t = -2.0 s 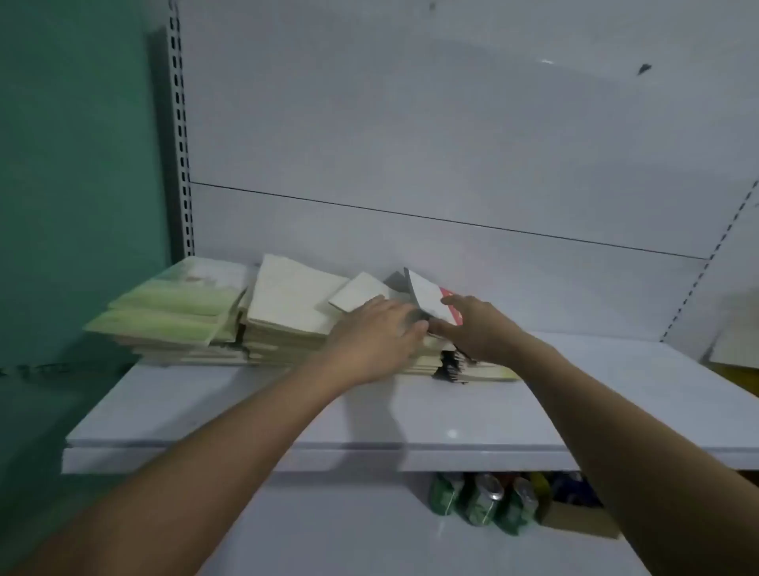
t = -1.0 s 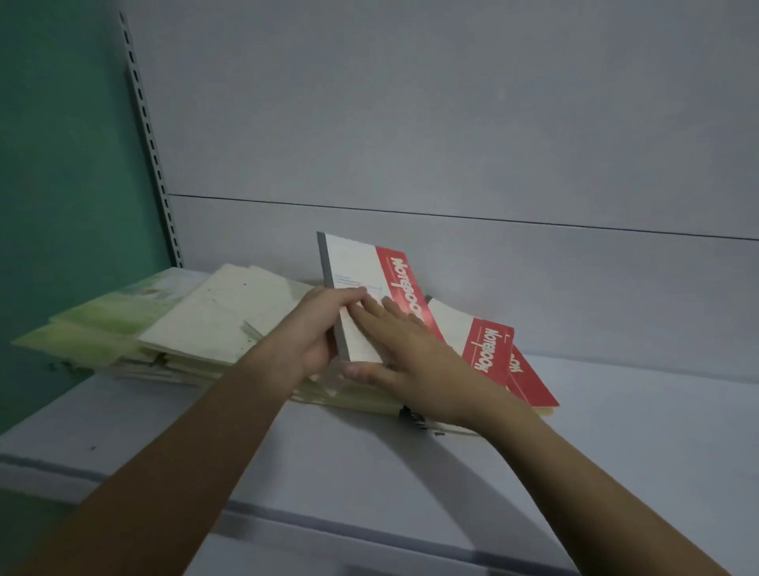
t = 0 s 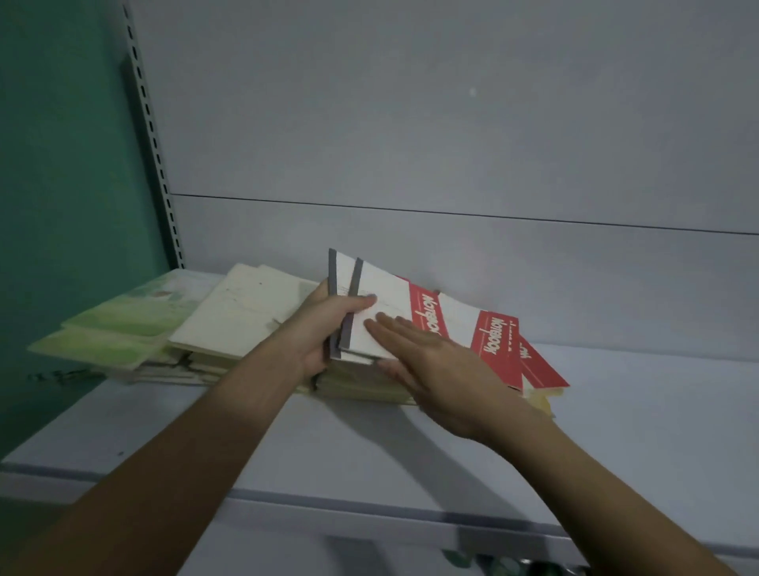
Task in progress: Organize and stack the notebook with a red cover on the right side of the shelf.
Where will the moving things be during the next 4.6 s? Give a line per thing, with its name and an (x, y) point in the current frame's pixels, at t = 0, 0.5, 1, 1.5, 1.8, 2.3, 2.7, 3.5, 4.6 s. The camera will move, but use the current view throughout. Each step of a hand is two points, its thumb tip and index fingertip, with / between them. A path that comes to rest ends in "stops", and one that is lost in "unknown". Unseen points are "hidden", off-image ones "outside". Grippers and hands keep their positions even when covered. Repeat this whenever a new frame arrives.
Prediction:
bunch of red and white notebooks: (389, 309) (353, 299) (400, 312) (583, 377) (747, 439) outside outside outside outside
left hand: (373, 296)/(373, 288) (315, 298)/(308, 269) (356, 301)/(350, 286) (588, 391)/(536, 354) outside/(719, 409) outside outside outside (579, 408)/(505, 379)
right hand: (376, 363)/(361, 320) (436, 355)/(443, 358) (400, 367)/(384, 320) (700, 425)/(699, 382) outside outside outside outside (628, 407)/(584, 371)

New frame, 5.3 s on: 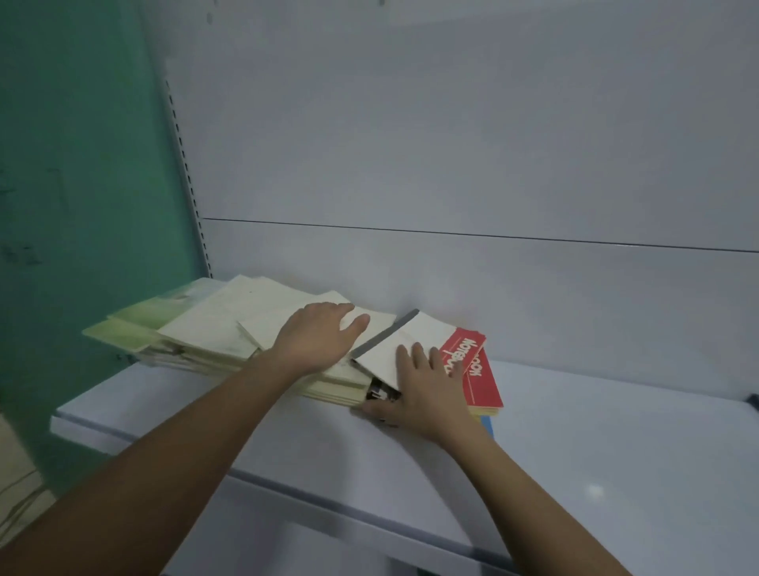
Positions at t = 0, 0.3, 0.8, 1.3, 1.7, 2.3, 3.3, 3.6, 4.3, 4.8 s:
bunch of red and white notebooks: (417, 347) (432, 347) (396, 318) (360, 302) (370, 316) (364, 308) (424, 339) (510, 375) outside outside
left hand: (365, 314)/(352, 303) (376, 301)/(371, 323) (326, 322)/(344, 309) (280, 303)/(297, 287) (280, 315)/(296, 298) (276, 311)/(279, 290) (324, 351)/(317, 318) (436, 413)/(408, 370) outside outside
right hand: (360, 404)/(401, 349) (389, 368)/(400, 376) (330, 365)/(347, 320) (389, 375)/(394, 383) (388, 322)/(377, 337) (351, 356)/(383, 369) (319, 369)/(347, 356) (516, 463)/(522, 440) outside outside

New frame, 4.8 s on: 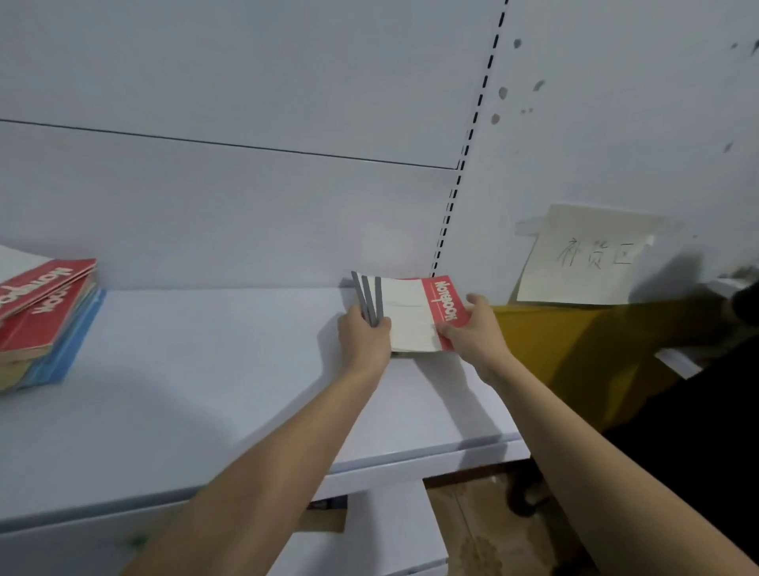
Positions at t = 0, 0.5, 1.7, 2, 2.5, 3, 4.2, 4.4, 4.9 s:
bunch of red and white notebooks: (414, 314) (406, 314) (400, 306) stops
bunch of red and white notebooks: (30, 278) (30, 278) (30, 278) (30, 278) (30, 278) (15, 304) outside outside outside
left hand: (382, 322)/(378, 315) (389, 322)/(386, 313) outside outside outside outside outside outside outside
right hand: (440, 324)/(463, 296) (438, 317)/(438, 313) outside/(27, 395) outside outside outside outside outside outside

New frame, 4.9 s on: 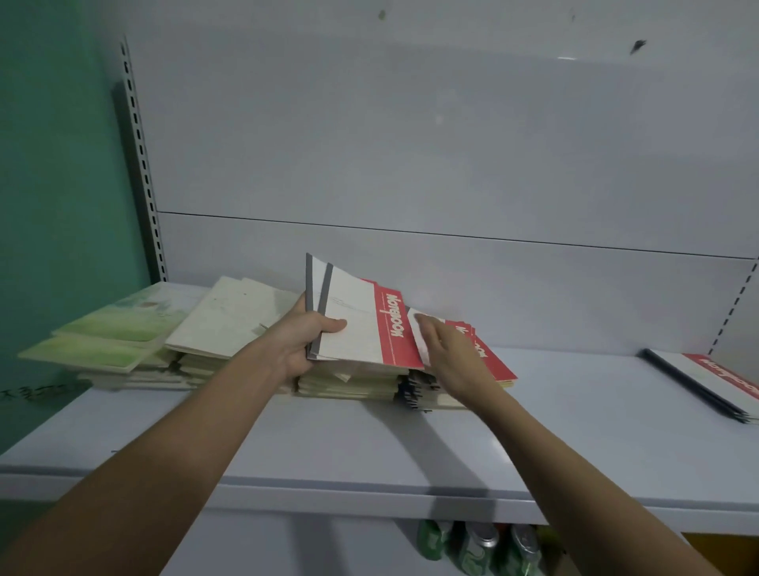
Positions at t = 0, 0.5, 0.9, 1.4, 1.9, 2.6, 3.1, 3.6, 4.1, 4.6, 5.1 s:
bunch of red and white notebooks: (363, 318) (351, 333) (390, 347) (492, 374) (727, 439) (718, 386) (688, 386) (689, 383) (684, 372) stops
left hand: (346, 329)/(343, 295) (329, 343)/(325, 308) (346, 344)/(344, 326) (489, 399)/(469, 357) outside/(731, 429) (734, 397)/(718, 377) (721, 387)/(722, 381) (757, 395)/(732, 405) (754, 395)/(674, 379) (560, 406)/(503, 395) (419, 354)/(393, 339)
right hand: (422, 320)/(412, 321) (445, 367)/(434, 371) (397, 377)/(388, 359) (597, 411)/(604, 385) outside outside outside outside outside/(715, 373) (583, 395)/(552, 378) (434, 362)/(432, 337)

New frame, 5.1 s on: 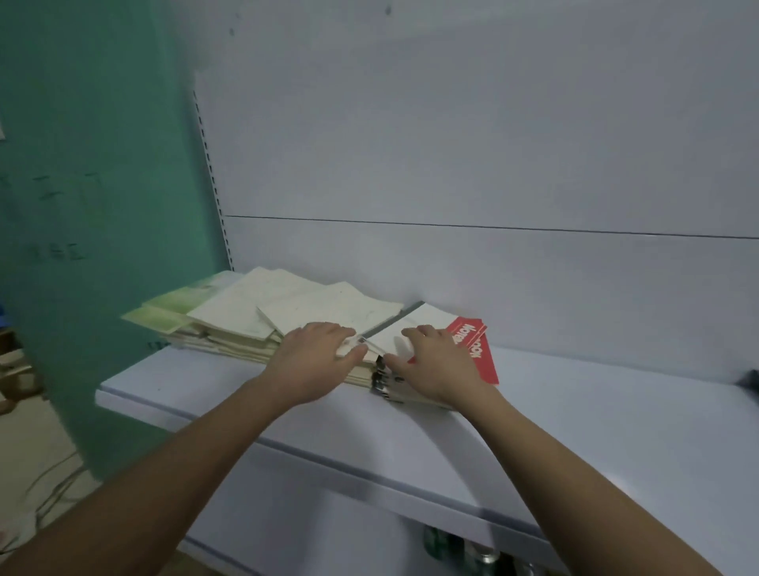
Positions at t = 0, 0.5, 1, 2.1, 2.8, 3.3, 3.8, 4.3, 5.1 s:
bunch of red and white notebooks: (422, 330) (425, 346) (388, 328) (366, 324) (360, 316) (387, 334) (484, 388) (686, 482) outside
left hand: (364, 342)/(356, 327) (363, 316)/(367, 314) (353, 319)/(367, 323) (319, 300)/(329, 297) (296, 310)/(306, 287) (322, 325)/(331, 305) (418, 400)/(413, 362) (681, 522)/(680, 495) outside
right hand: (387, 352)/(405, 329) (383, 373)/(396, 344) (336, 359)/(348, 322) (353, 316)/(346, 311) (374, 364)/(390, 368) (325, 338)/(334, 327) (504, 444)/(532, 410) outside outside

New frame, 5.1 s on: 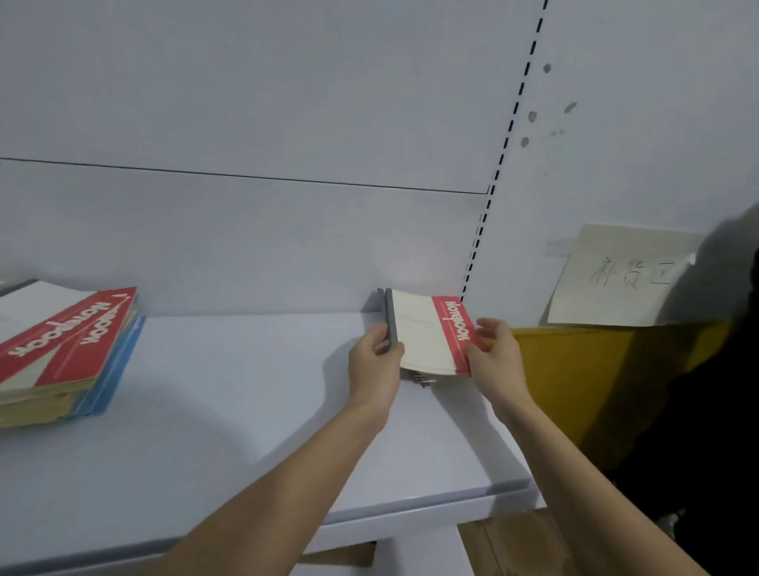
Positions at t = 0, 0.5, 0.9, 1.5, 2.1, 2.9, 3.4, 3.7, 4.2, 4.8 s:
pair of red and white notebooks: (53, 324) (53, 324) (53, 324) (53, 324) (53, 324) (30, 283) outside outside outside (81, 440)
left hand: (397, 351)/(409, 332) (440, 377)/(429, 334) (443, 375)/(438, 339) (224, 339)/(205, 311) outside outside outside outside outside outside
right hand: (467, 338)/(480, 319) (470, 349)/(469, 336) (470, 346)/(474, 337) (290, 351)/(290, 314) outside outside outside/(10, 372) (9, 289)/(34, 338) outside outside

